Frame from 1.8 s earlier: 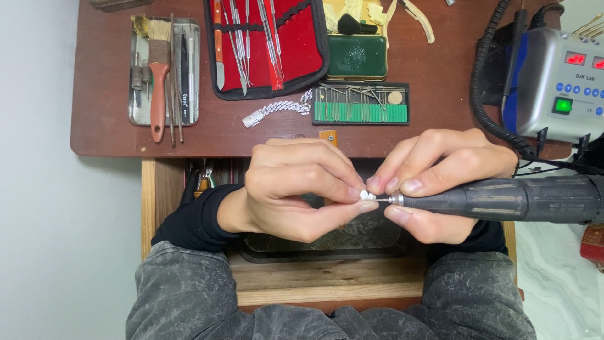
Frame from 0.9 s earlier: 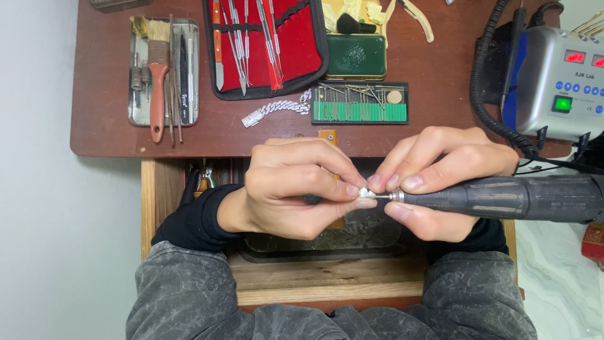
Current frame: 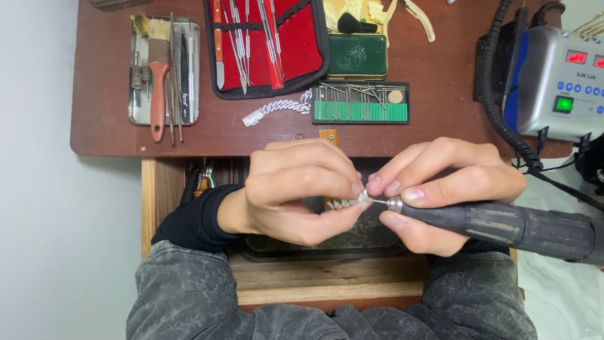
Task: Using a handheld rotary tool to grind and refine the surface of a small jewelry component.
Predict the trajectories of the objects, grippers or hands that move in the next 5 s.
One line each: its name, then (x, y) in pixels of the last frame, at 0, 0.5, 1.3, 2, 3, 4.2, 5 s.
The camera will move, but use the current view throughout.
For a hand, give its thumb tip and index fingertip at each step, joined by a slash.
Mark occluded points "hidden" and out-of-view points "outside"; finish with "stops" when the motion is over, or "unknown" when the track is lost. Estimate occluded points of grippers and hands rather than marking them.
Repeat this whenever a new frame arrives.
left hand: (372, 198)/(356, 192) (373, 199)/(351, 198) (374, 202)/(352, 201) (373, 202)/(351, 201) (374, 203)/(348, 200) stops

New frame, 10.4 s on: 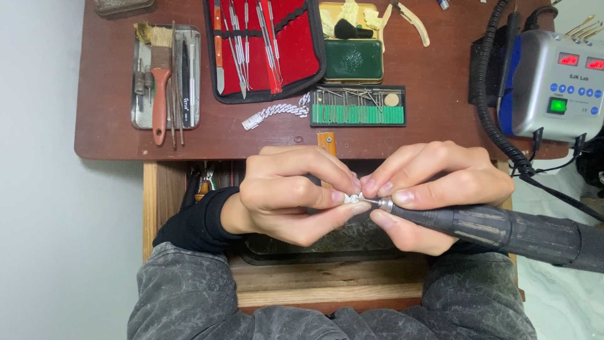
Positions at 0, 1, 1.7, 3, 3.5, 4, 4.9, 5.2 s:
dark gray rotary tool handpiece: (486, 226) (488, 227) (490, 229) (493, 223) (485, 217) (483, 214) stops
left hand: (367, 208)/(337, 203) (365, 209)/(336, 205) (366, 209)/(336, 205) (367, 211)/(315, 192) (369, 209)/(321, 194) (367, 208)/(319, 189) stops
right hand: (373, 219)/(406, 202) (376, 220)/(406, 204) (378, 221)/(408, 205) (381, 217)/(410, 200) (376, 216)/(402, 198) (374, 211)/(397, 197) stops

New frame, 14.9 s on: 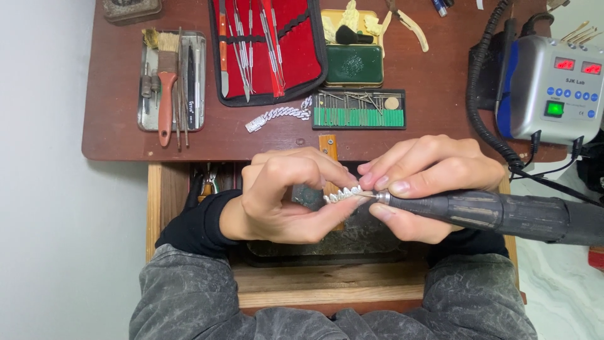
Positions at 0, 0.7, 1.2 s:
right hand: (372, 211)/(397, 193) (372, 213)/(395, 194) (387, 214)/(410, 196)

